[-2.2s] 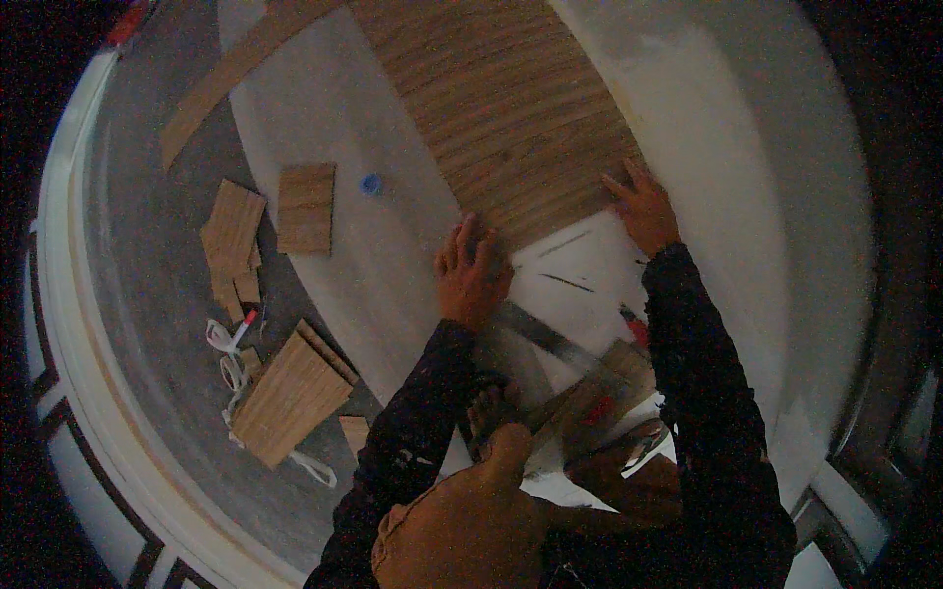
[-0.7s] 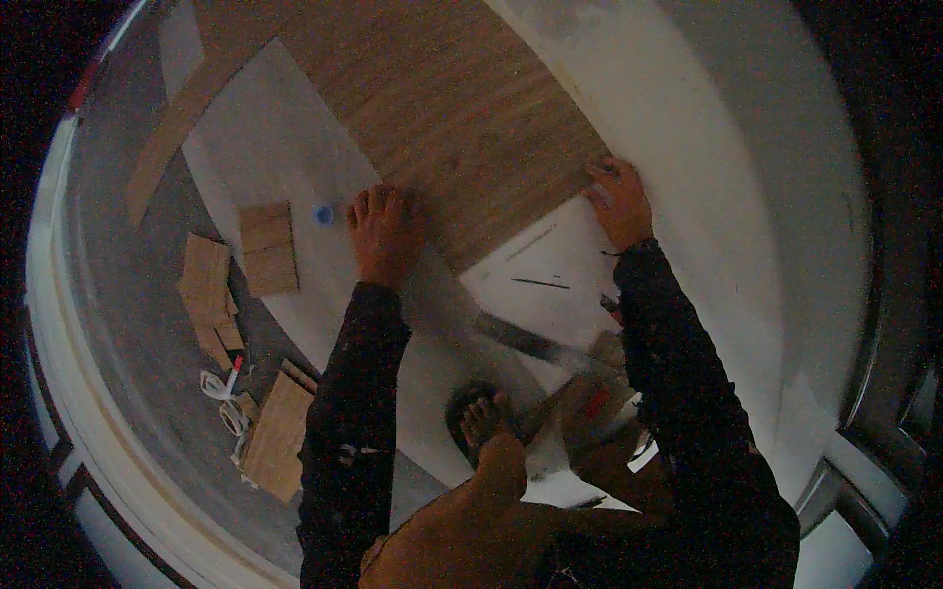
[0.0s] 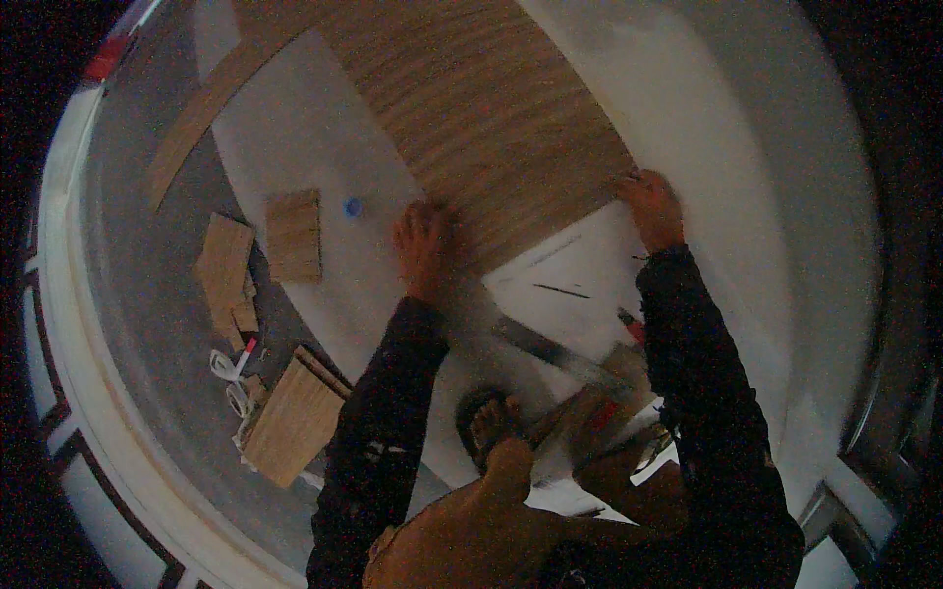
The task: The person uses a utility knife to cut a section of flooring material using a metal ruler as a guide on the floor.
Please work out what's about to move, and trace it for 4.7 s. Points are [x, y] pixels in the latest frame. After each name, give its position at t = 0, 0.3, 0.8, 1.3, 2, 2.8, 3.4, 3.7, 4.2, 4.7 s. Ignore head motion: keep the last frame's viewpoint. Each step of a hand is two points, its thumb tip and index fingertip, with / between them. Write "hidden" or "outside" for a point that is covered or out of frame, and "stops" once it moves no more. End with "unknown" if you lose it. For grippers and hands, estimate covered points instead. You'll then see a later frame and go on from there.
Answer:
left hand: [455, 239]/[440, 210] [517, 301]/[515, 278] [456, 279]/[454, 249] [485, 284]/[481, 249] [451, 186]/[441, 150] [424, 179]/[417, 144] [431, 276]/[421, 245] [470, 304]/[459, 267] [419, 228]/[398, 194] [411, 235]/[397, 201]
right hand: [626, 200]/[616, 182] [628, 199]/[624, 180] [613, 196]/[623, 177] [621, 209]/[623, 185] [621, 192]/[626, 182] [635, 223]/[630, 198] [624, 229]/[619, 203] [601, 221]/[595, 195] [474, 224]/[457, 194] [478, 226]/[462, 197]

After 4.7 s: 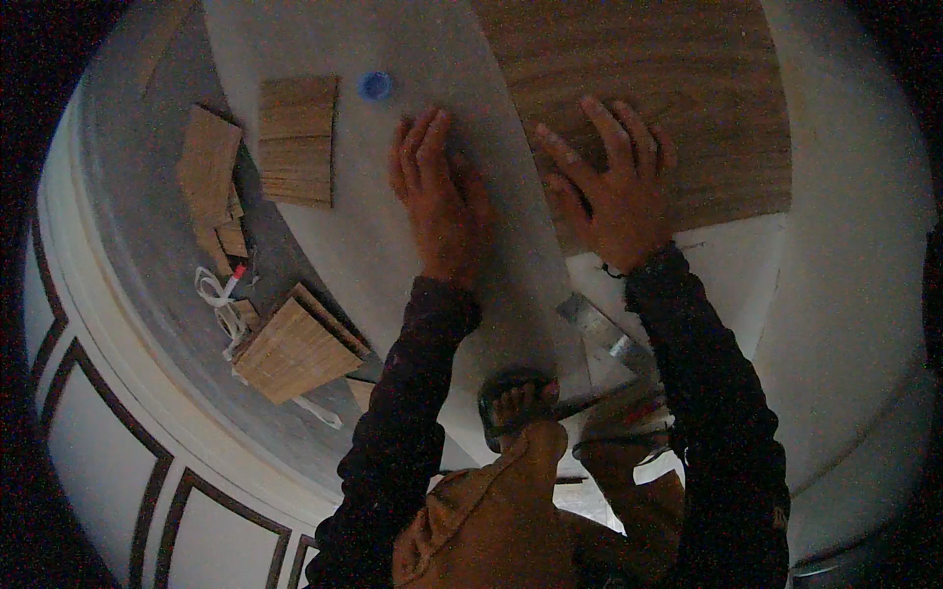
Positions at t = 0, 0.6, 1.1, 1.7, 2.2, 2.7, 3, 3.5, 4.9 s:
left hand: [458, 164]/[446, 115] [463, 171]/[453, 121] [498, 152]/[459, 113] [498, 159]/[448, 118] [477, 175]/[427, 141] [458, 168]/[417, 140] [467, 177]/[419, 135] [482, 176]/[480, 134] [483, 100]/[507, 81]
right hand: [557, 176]/[544, 132] [553, 167]/[536, 123] [697, 174]/[719, 154] [719, 217]/[734, 201] [702, 221]/[709, 202] [713, 231]/[711, 203] [757, 237]/[753, 197] [671, 204]/[687, 187] [657, 205]/[689, 185]

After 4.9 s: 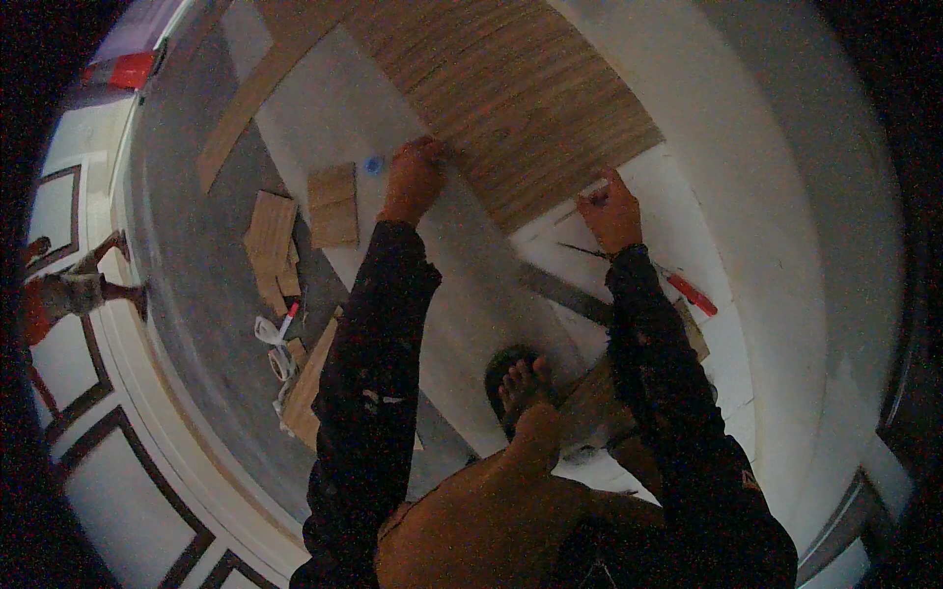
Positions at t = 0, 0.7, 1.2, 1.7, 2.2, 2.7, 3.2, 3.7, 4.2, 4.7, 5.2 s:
left hand: [433, 165]/[445, 149] [471, 169]/[473, 156] [462, 147]/[460, 145] [433, 154]/[437, 146] [432, 205]/[423, 190] [428, 231]/[414, 208] [452, 204]/[432, 176] [479, 213]/[437, 171] [478, 219]/[458, 181] [450, 207]/[444, 180] [456, 205]/[434, 178]
right hand: [583, 195]/[600, 169] [605, 190]/[621, 162] [609, 187]/[613, 162] [600, 183]/[613, 148] [618, 196]/[636, 172] [613, 215]/[631, 200] [640, 200]/[662, 182] [644, 202]/[666, 186] [646, 219]/[666, 210] [644, 213]/[662, 200] [636, 204]/[652, 207]

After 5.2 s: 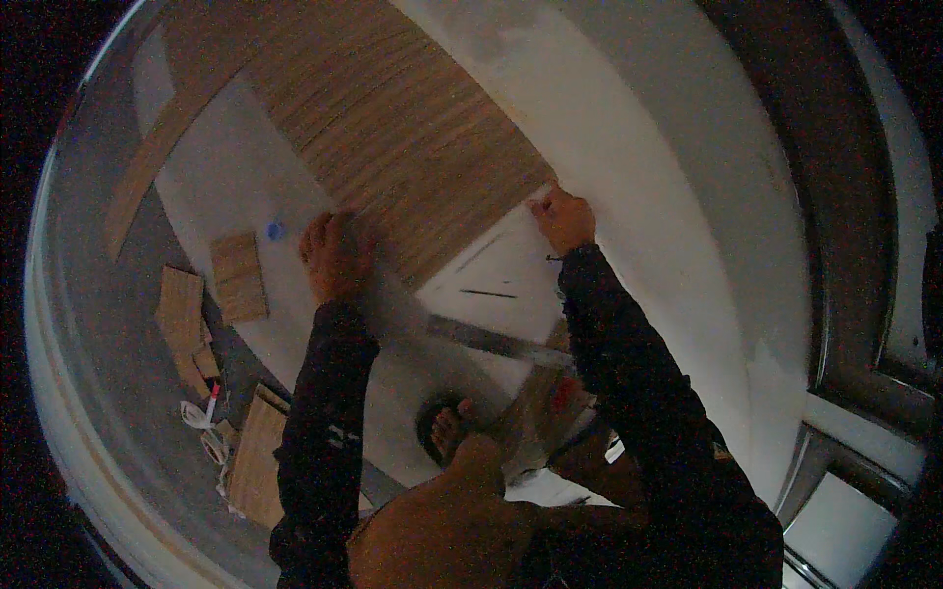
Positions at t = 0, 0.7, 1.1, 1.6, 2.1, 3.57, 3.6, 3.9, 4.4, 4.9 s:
left hand: [369, 236]/[345, 214] [349, 249]/[331, 229] [360, 279]/[336, 253] [344, 314]/[345, 280] [375, 333]/[364, 301] [363, 320]/[360, 305] [362, 321]/[359, 307] [362, 320]/[360, 308] [359, 319]/[357, 301] [359, 331]/[347, 310]
right hand: [530, 202]/[546, 202] [515, 208]/[533, 210] [494, 206]/[506, 206] [452, 223]/[462, 223] [427, 228]/[443, 221] [461, 238]/[466, 214] stops

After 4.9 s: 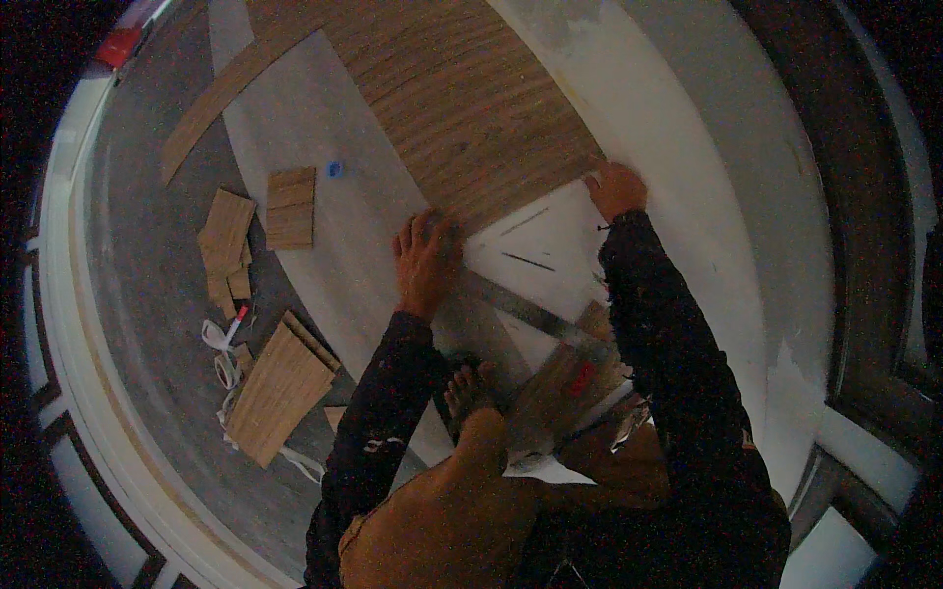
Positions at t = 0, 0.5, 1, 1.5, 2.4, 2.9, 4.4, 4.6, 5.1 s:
wood-grain flooring plank: [513, 171] [513, 171] [513, 171] [513, 171] [513, 171] [513, 171] [564, 239] [524, 258] [428, 273]
left hand: [456, 245]/[451, 217] [456, 246]/[448, 219] [456, 244]/[447, 211] [452, 244]/[446, 220] [444, 255]/[438, 236] [433, 206]/[405, 180] [413, 160]/[420, 143] [350, 169]/[373, 165] [334, 295]/[341, 287]
right hand: [586, 180]/[594, 160] [588, 180]/[591, 158] [566, 206]/[584, 175] [579, 182]/[596, 159] [596, 173]/[609, 161] [520, 211]/[514, 215] [607, 271]/[596, 260] [568, 274]/[575, 261] [456, 158]/[463, 144]

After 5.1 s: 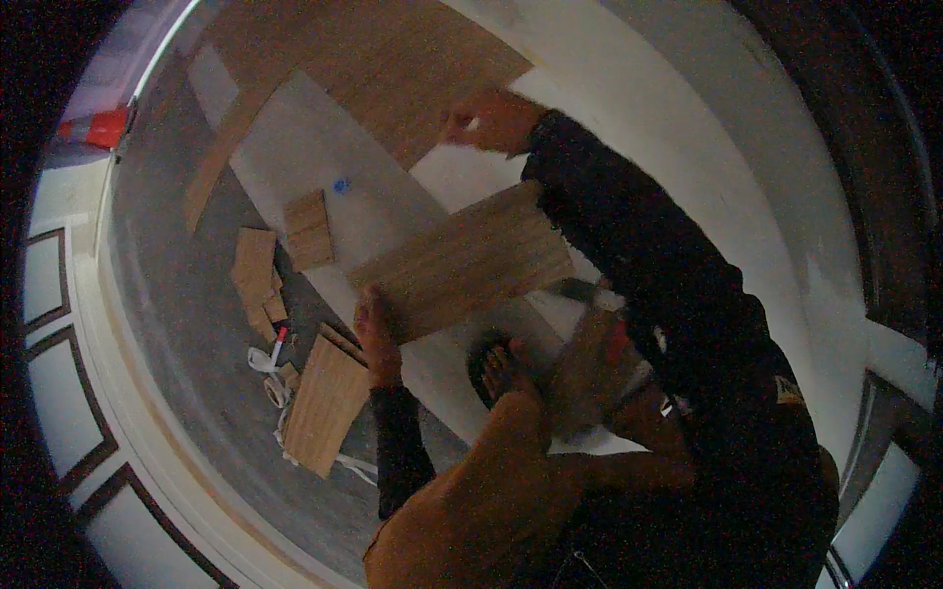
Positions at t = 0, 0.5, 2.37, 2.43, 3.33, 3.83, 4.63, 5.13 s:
wood-grain flooring plank: [461, 264] [429, 242] [459, 238] [468, 239] stops
metal try square ruler with red handle: [578, 290] [575, 289] [508, 205] [518, 205] [521, 186] stops
left hand: [370, 298]/[377, 291] [358, 285]/[367, 276] [450, 277]/[421, 240] [469, 276]/[449, 223] [468, 280]/[454, 213] [488, 283]/[479, 228] [504, 287]/[506, 242] [513, 285]/[511, 240]
right hand: [450, 144]/[456, 130] [616, 310]/[615, 286] [548, 275]/[543, 248] [552, 285]/[544, 256] [552, 267]/[529, 256] [553, 263]/[545, 249] [551, 267]/[557, 235] [556, 265]/[564, 231]

